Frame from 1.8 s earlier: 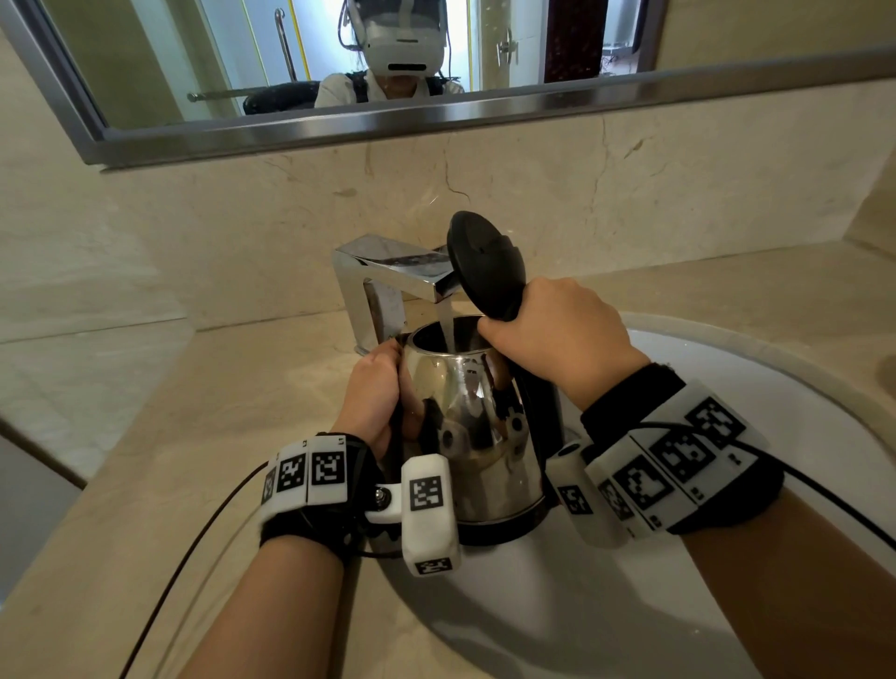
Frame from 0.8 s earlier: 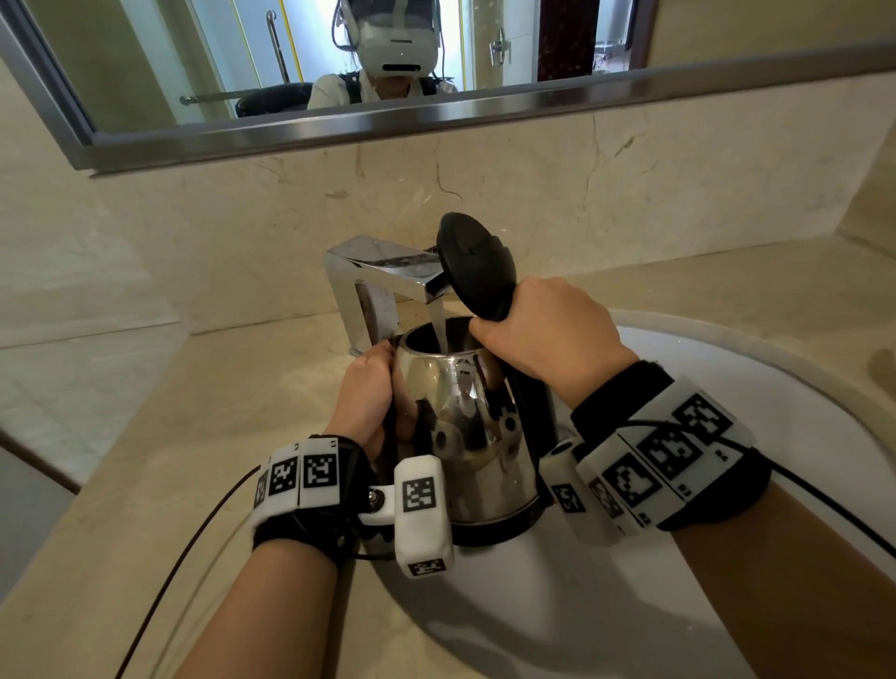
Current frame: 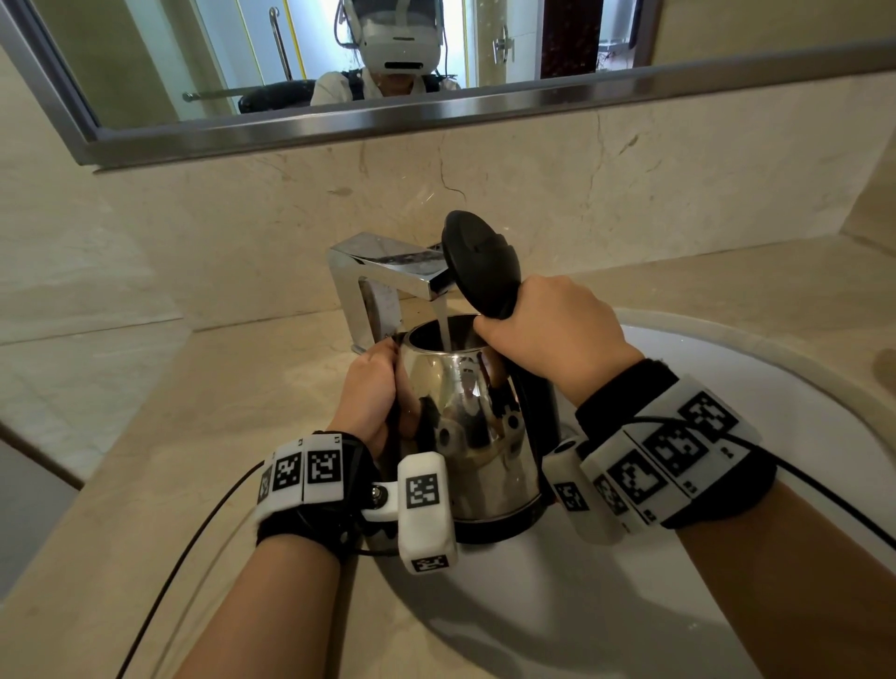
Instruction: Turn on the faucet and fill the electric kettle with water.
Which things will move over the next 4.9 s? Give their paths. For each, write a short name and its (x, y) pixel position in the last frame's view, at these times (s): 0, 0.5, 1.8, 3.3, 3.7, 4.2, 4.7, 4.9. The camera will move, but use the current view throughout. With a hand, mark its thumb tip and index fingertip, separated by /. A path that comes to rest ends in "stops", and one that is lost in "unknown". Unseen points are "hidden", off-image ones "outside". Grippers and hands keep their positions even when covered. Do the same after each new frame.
stainless steel electric kettle: (469, 431) (470, 432) (473, 430) (473, 431) (474, 418) (481, 410) (474, 390) (474, 392)
left hand: (393, 339)/(420, 344) (393, 338)/(422, 344) (392, 341)/(420, 341) (393, 341)/(421, 343) (391, 354)/(419, 334) (394, 369)/(410, 338) (401, 370)/(407, 368) (398, 379)/(403, 371)
right hand: (476, 312)/(505, 325) (474, 313)/(503, 322) (479, 305)/(512, 319) (482, 306)/(516, 326) (482, 308)/(513, 327) (495, 304)/(531, 319) (504, 286)/(542, 309) (490, 286)/(529, 304)

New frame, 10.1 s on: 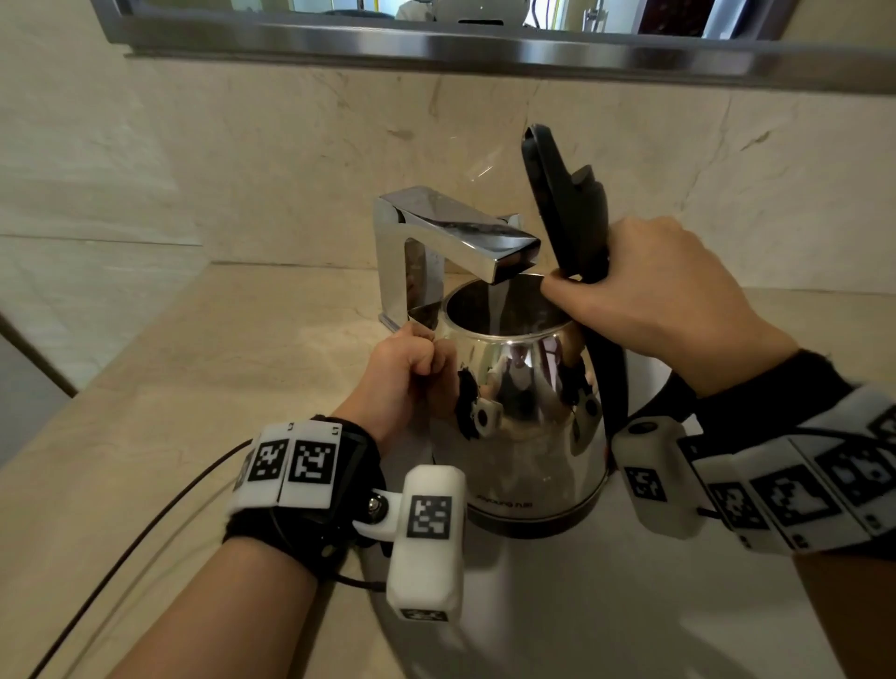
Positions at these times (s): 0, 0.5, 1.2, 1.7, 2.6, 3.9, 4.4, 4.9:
stainless steel electric kettle: (519, 409) (520, 409) (520, 430) (536, 416) (535, 406) (525, 415) stops
left hand: (427, 375)/(421, 358) (425, 376)/(421, 356) (441, 375)/(480, 330) (435, 337)/(486, 305) (453, 351)/(505, 400) (453, 338)/(511, 393) (455, 337)/(516, 389) (463, 333)/(525, 391)
right hand: (535, 271)/(579, 292) (534, 273)/(576, 289) (549, 321)/(603, 340) (585, 306)/(642, 335) (587, 289)/(651, 317) (563, 294)/(605, 318) (562, 291)/(611, 316) (560, 294)/(615, 317)

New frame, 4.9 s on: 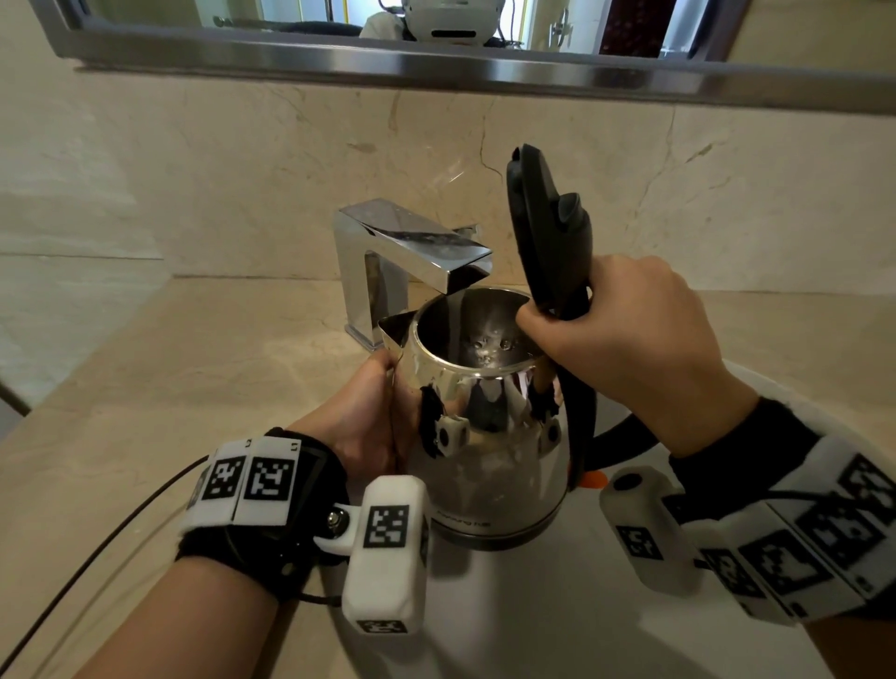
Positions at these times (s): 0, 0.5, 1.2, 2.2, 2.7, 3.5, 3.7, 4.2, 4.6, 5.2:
left hand: (425, 343)/(485, 397) (415, 342)/(479, 388) (416, 341)/(478, 388) (413, 345)/(476, 395) (412, 338)/(469, 392) (409, 345)/(466, 390) (407, 345)/(459, 386) (409, 342)/(464, 381) (409, 346)/(458, 383) (413, 346)/(473, 396)

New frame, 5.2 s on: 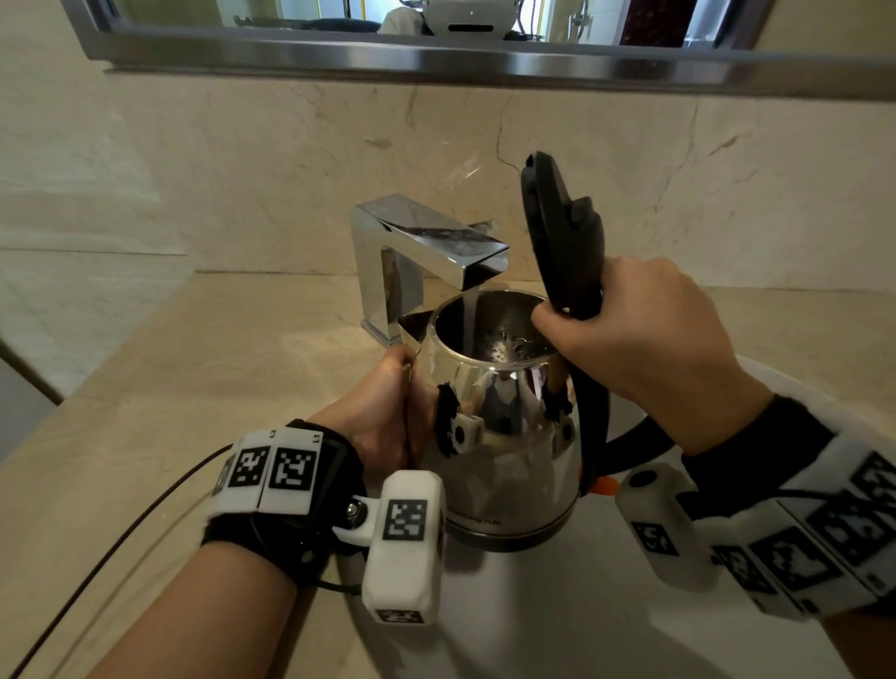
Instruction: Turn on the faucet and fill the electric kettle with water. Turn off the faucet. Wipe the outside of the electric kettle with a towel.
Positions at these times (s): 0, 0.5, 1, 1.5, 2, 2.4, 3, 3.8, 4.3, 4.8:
stainless steel electric kettle: (498, 423) (510, 419) (509, 434) (518, 433) (528, 455) (675, 458) outside hidden hidden hidden
chrome faucet lever: (424, 218) (424, 218) (424, 218) (460, 224) (441, 228) stops
left hand: (428, 341)/(487, 392) (424, 326)/(448, 364) (495, 137)/(493, 165) (482, 219)/(490, 240) (389, 122)/(428, 131) (501, 178)/(567, 173) outside outside unknown
right hand: (525, 300)/(571, 318) (540, 295)/(577, 316) (533, 299)/(585, 321) (541, 298)/(569, 311) (549, 298)/(585, 314) (770, 226)/(786, 248) unknown

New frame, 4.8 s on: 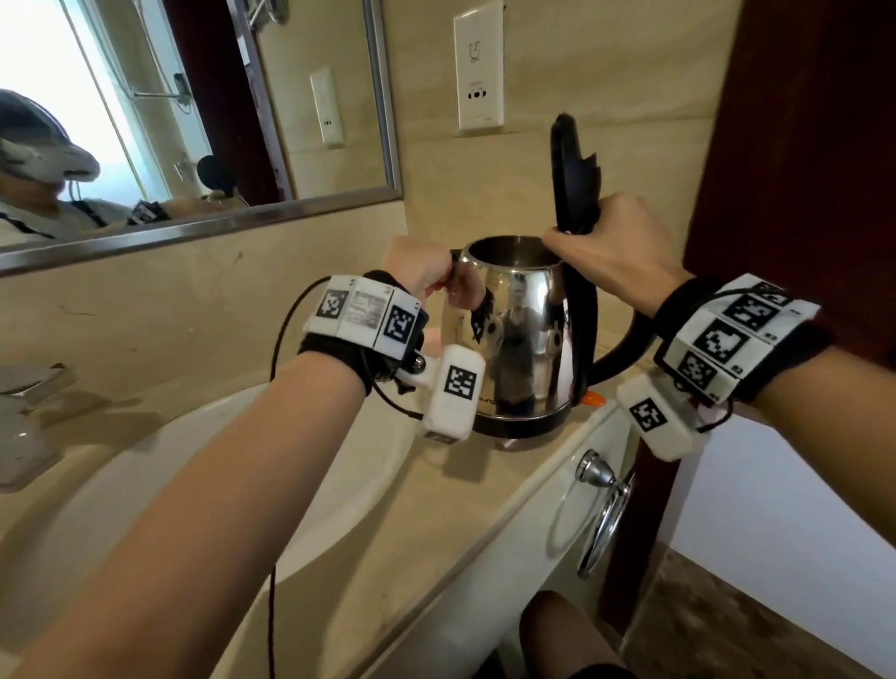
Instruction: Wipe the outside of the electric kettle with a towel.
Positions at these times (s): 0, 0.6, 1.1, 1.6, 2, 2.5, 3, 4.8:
stainless steel electric kettle: (517, 336) (566, 333) (562, 334) (553, 331) (537, 334) (539, 333) (544, 332) (554, 329)
pink towel: (433, 343) (433, 343) (471, 362) (440, 378) (397, 373) (415, 363) (464, 323) (533, 355)
left hand: (438, 275)/(455, 270) (501, 279)/(510, 280) (453, 358)/(451, 323) (390, 363)/(380, 365) (359, 344)/(347, 344) (393, 328)/(388, 333) (476, 271)/(471, 264) (532, 305)/(539, 299)
right hand: (546, 233)/(574, 253) (599, 243)/(631, 260) (592, 244)/(616, 263) (580, 246)/(606, 262) (558, 253)/(572, 264) (558, 250)/(573, 254) (555, 255)/(574, 199) (579, 248)/(551, 239)

